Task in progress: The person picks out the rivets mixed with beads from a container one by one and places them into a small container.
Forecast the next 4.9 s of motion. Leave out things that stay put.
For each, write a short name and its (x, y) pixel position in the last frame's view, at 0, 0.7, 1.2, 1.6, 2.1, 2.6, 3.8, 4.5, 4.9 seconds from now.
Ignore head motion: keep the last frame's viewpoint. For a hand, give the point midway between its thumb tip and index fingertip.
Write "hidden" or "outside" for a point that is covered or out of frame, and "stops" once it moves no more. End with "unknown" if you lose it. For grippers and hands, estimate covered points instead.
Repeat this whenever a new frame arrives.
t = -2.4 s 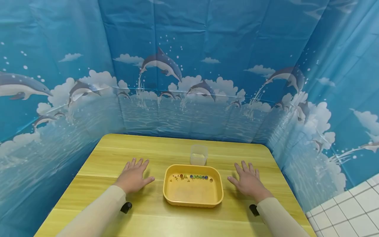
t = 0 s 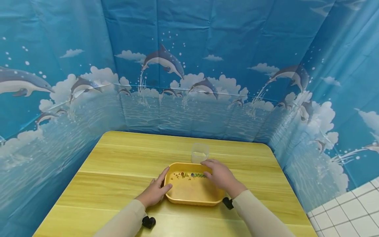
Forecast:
small gold rivet: (193, 178) hidden hidden hidden (194, 179) (194, 180) (193, 181) (195, 175) (196, 170)
right hand: (207, 168) (199, 174) (199, 177) (198, 178) (199, 180) (199, 181) (199, 182) (199, 177) (201, 171)

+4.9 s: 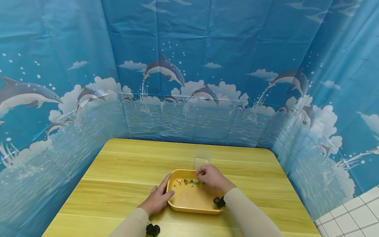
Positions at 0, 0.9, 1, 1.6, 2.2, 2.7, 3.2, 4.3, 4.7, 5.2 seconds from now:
small gold rivet: (198, 176) (204, 162) (205, 161) (207, 157) (206, 157) (206, 157) hidden hidden hidden hidden
right hand: (202, 177) (209, 161) (210, 160) (212, 157) (212, 156) (212, 156) (212, 156) (199, 176) (199, 183) (198, 186)

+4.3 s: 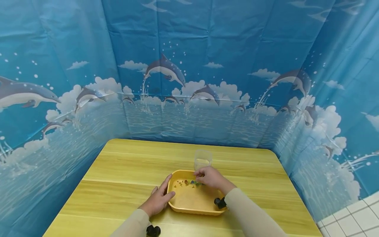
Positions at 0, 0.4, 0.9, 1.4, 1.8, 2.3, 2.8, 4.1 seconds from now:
right hand: (200, 178) (200, 184) (199, 188) stops

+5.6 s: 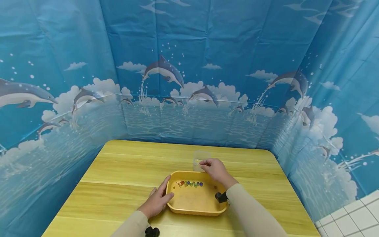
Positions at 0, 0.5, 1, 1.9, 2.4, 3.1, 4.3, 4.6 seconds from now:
small gold rivet: (201, 165) (205, 161) (206, 160) (206, 159) (206, 159) hidden hidden hidden
right hand: (206, 166) (210, 161) (211, 159) (212, 158) (211, 158) (196, 176) (194, 186) (194, 187)

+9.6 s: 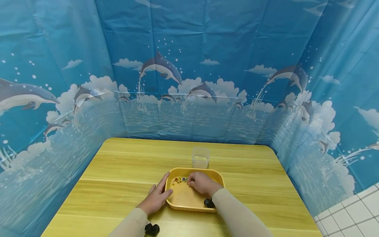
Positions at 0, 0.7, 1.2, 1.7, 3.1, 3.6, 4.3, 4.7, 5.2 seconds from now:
small gold rivet: (188, 184) (187, 180) (189, 171) (194, 161) (204, 153) (204, 153) hidden hidden hidden
right hand: (194, 184) (193, 180) (194, 171) (200, 160) (209, 152) (209, 152) (206, 153) (199, 160) (194, 169)

